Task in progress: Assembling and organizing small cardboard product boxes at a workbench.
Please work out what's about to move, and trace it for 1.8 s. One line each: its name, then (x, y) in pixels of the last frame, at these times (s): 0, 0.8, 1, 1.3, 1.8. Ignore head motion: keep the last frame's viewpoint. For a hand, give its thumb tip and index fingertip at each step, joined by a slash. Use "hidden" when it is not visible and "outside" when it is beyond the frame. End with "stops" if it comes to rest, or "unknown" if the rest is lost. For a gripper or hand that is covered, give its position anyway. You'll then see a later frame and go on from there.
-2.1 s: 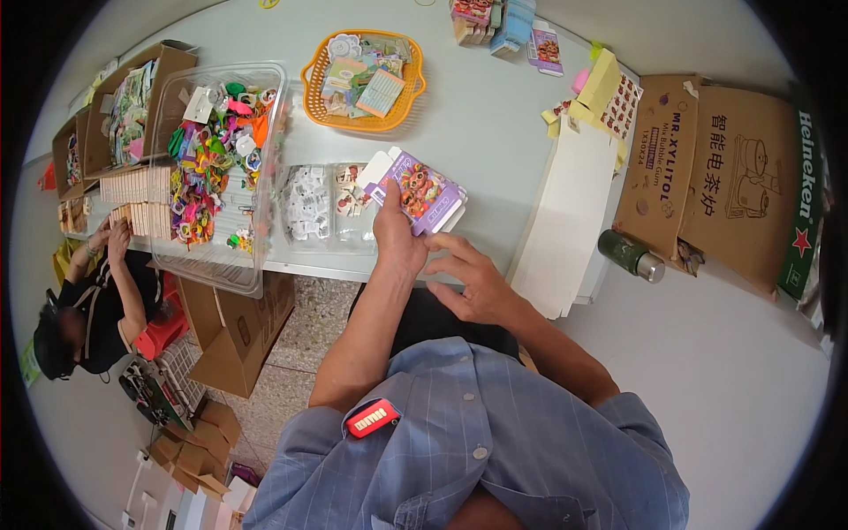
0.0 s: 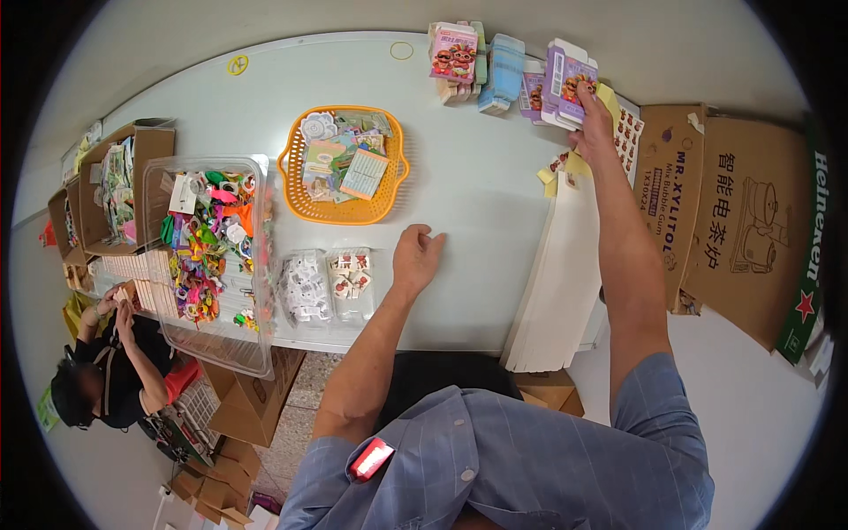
stack of flat purple cartons: (570, 83) (505, 60) stops
flat purple carton: (533, 91) (533, 91) (538, 92) (539, 94) (488, 210)
left hand: (443, 239)/(429, 231) (450, 244)/(430, 232) (450, 246)/(431, 234) (452, 246)/(433, 235) (465, 223)/(448, 211)
right hand: (585, 85)/(573, 83) (553, 69)/(565, 78) (533, 91)/(562, 97) (532, 96)/(555, 97) (491, 210)/(492, 195)

